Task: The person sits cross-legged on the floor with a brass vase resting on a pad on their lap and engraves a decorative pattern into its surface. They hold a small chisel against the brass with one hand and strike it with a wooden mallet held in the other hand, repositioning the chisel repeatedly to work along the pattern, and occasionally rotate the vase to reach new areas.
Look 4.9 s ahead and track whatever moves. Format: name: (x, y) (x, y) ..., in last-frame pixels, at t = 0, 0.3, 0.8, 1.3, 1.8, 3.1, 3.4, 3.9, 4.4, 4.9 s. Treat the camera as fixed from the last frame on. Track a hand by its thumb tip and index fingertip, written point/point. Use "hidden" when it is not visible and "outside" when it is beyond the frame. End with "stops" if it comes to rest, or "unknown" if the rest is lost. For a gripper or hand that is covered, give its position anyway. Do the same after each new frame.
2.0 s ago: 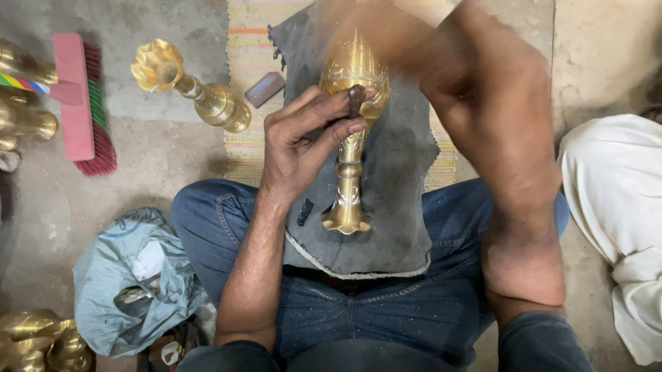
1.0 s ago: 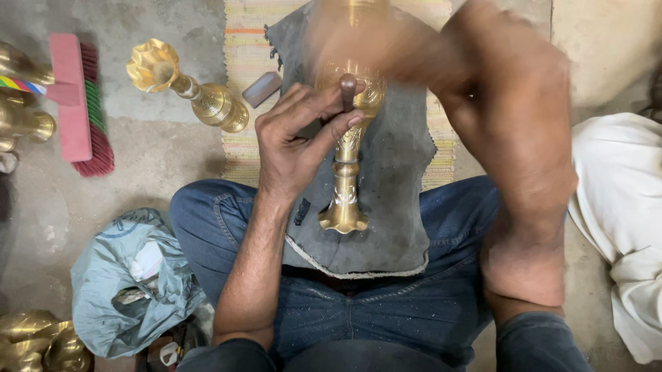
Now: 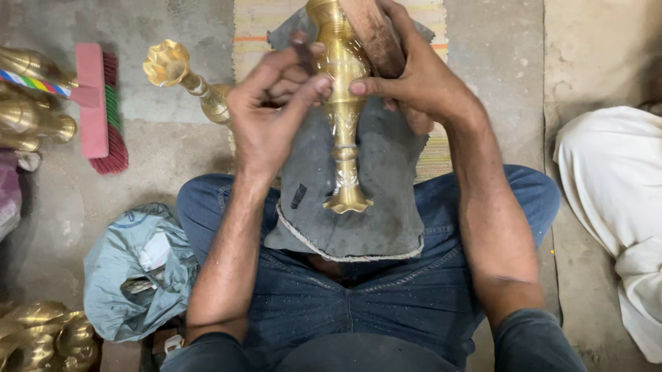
small metal chisel: (306, 56) (364, 79) (359, 77) (360, 74) (359, 77) (356, 77) (351, 73) (367, 76) (333, 72) (343, 89)
wooden mallet stick: (385, 50) (420, 43) (440, 48) (455, 41) (472, 46) (459, 46) (477, 46) (480, 43) (444, 51) (444, 66)
left hand: (322, 79)/(313, 47) (361, 102)/(361, 66) (355, 103)/(354, 71) (355, 102)/(354, 67) (354, 102)/(355, 68) (350, 100)/(353, 67) (352, 96)/(352, 61) (358, 102)/(359, 68) (337, 98)/(337, 62) (344, 105)/(345, 74)
right hand: (354, 95)/outside (391, 61)/(420, 11) (436, 57)/(451, 26) (437, 46)/(462, 58) (441, 57)/(459, 33) (436, 56)/(454, 31) (446, 46)/(465, 40) (439, 50)/(461, 27) (444, 61)/(461, 32) (445, 78)/(454, 49)

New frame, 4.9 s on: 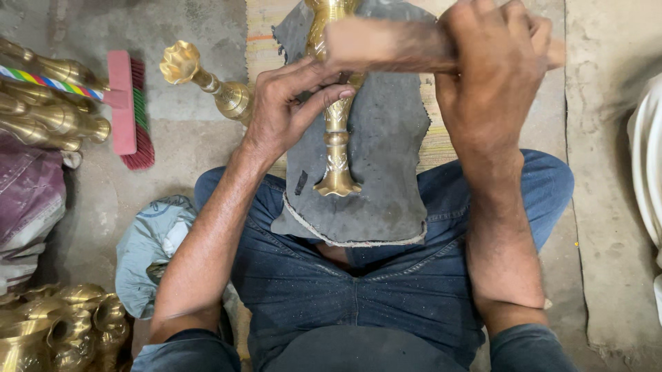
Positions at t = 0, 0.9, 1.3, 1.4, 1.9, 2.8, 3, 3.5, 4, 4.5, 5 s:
small metal chisel: (342, 79) (352, 80) (346, 70) (343, 77) (347, 71) (349, 67) (347, 67) (246, 123) (307, 86) (334, 76) (341, 71)
wooden mallet stick: (440, 48) (434, 38) (465, 34) (439, 54) (437, 40) (435, 39) (447, 32) (356, 24) (375, 36) (394, 25) (418, 24)
left hand: (344, 94)/(344, 64) (350, 102)/(345, 77) (348, 95)/(341, 65) (349, 97)/(338, 67) (349, 94)/(343, 65) (351, 89)/(341, 67) (351, 88)/(336, 72) (263, 121)/(252, 110) (325, 100)/(312, 74) (345, 100)/(332, 68) (348, 97)/(338, 64)
right hand: (443, 61)/(447, 30) (430, 58)/(451, 24) (435, 61)/(452, 24) (432, 62)/(450, 31) (431, 54)/(452, 27) (435, 58)/(453, 28) (428, 59)/(448, 25) (333, 80)/outside (352, 85)/outside (372, 64)/outside (413, 45)/(425, 11)

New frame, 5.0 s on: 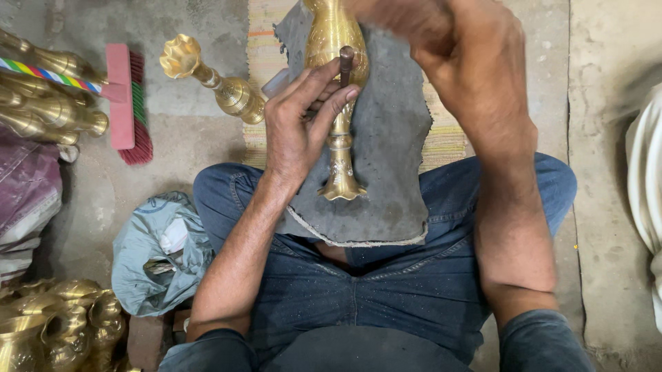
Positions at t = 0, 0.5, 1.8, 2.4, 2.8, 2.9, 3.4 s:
small metal chisel: (344, 68) (345, 73) (344, 70) (341, 74) (341, 83) (339, 75) (340, 87)
wooden mallet stick: (424, 23) (430, 37) (431, 18) (424, 11) (432, 22) (441, 9) (422, 24)
right hand: (419, 44)/(432, 9) (425, 47)/(434, 17) (438, 44)/(443, 20) (437, 31)/(441, 4) (441, 33)/(452, 13) (444, 36)/(453, 6) (446, 36)/(453, 14)

